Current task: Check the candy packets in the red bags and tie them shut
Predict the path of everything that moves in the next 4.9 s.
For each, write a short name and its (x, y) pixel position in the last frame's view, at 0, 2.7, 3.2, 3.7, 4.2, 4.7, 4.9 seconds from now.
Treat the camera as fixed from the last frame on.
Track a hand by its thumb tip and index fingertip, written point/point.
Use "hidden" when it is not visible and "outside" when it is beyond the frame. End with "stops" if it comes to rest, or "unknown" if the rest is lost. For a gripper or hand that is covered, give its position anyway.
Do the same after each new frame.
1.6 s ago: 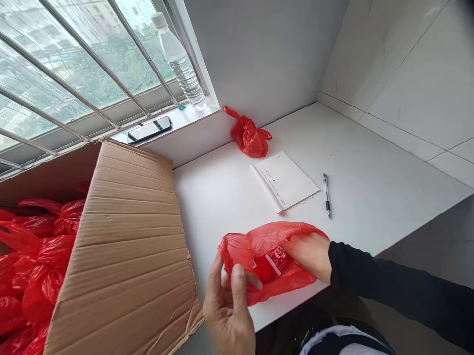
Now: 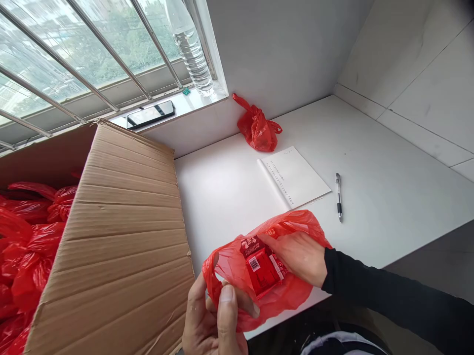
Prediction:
red plastic bag with candy: (267, 268) (293, 308) (306, 329) (274, 308) (267, 268) (263, 270) (268, 271)
red candy packets: (262, 265) (275, 305) (295, 328) hidden hidden hidden hidden
left hand: (229, 280)/(217, 264) (207, 345)/(207, 316) (249, 338)/(238, 288) (292, 280)/(296, 292) (242, 232)/(259, 230) (259, 262)/(258, 257) (248, 264)/(262, 249)
right hand: (277, 254)/(262, 237) (335, 306)/(331, 300) unknown

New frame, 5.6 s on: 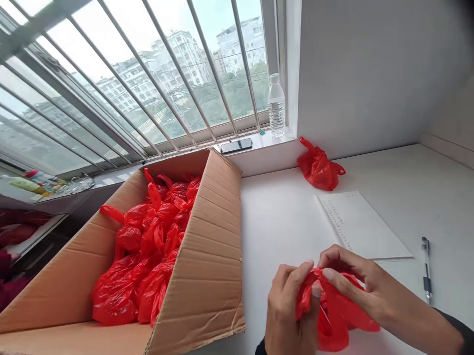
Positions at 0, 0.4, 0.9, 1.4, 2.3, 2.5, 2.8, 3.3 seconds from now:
red plastic bag with candy: (333, 308) (343, 323) (327, 308) (331, 273) (318, 270) (323, 286) (336, 290) (333, 297)
red candy packets: hidden hidden hidden hidden (316, 262) (323, 284) (323, 286) (323, 289)
left hand: (314, 289)/(315, 263) (309, 314)/(308, 273) (318, 305)/(319, 277) (276, 265)/(269, 256) (294, 261)/(288, 294) (290, 264)/(295, 304) (299, 272)/(302, 313) (296, 269)/(296, 308)
right hand: (322, 270)/(322, 283) (348, 286)/(346, 283) (337, 293)/(327, 266) (389, 258)/(372, 233) (348, 278)/(322, 272) (387, 311)/(348, 290) unknown

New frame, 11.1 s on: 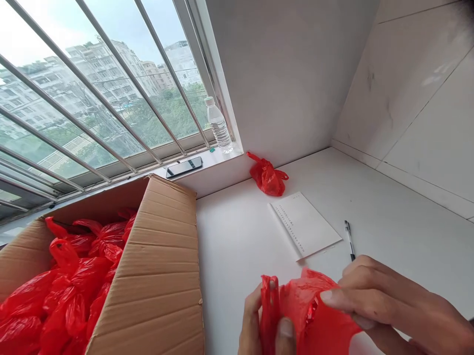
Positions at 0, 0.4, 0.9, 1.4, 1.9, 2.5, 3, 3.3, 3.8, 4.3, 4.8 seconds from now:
red plastic bag with candy: hidden (283, 306) (299, 322) (296, 320) (289, 317) (286, 298) (288, 319) (298, 318) (291, 320) (296, 324) (295, 326)
red candy packets: hidden hidden hidden hidden hidden (283, 302) (286, 309) (287, 312) (288, 317) (284, 305) (284, 308)

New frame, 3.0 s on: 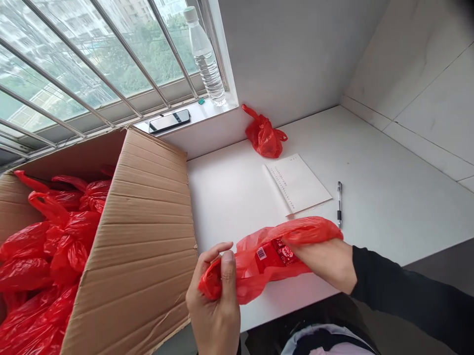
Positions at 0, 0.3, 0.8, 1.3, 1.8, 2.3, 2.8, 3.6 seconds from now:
red plastic bag with candy: (268, 258) (278, 257) (271, 260) (276, 263) (274, 264) (275, 261) stops
left hand: (232, 251)/(231, 248) (249, 254)/(231, 233) (233, 269)/(238, 281) (243, 266)/(244, 271) (242, 265)/(241, 265) (242, 263)/(243, 267) (244, 264)/(244, 262) (248, 261)/(247, 266)

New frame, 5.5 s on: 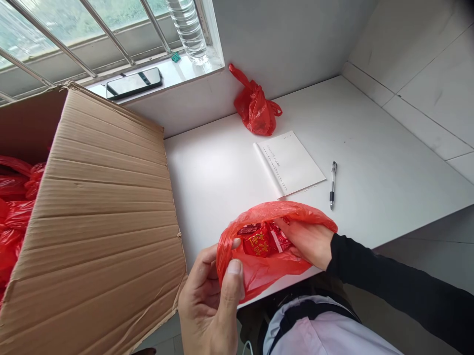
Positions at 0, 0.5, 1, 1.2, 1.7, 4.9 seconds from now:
red plastic bag with candy: (270, 247) (268, 247) (267, 248) (267, 246) (267, 246) (263, 269)
left hand: (237, 257)/(238, 258) (235, 258)/(235, 257) (234, 257)/(235, 257) (233, 256)/(234, 257) (233, 255)/(233, 256) (284, 256)/(271, 265)
right hand: (294, 241)/(276, 223) (286, 232)/(279, 221) (283, 227)/(278, 225) (288, 225)/(279, 223) (288, 232)/(269, 219) unknown

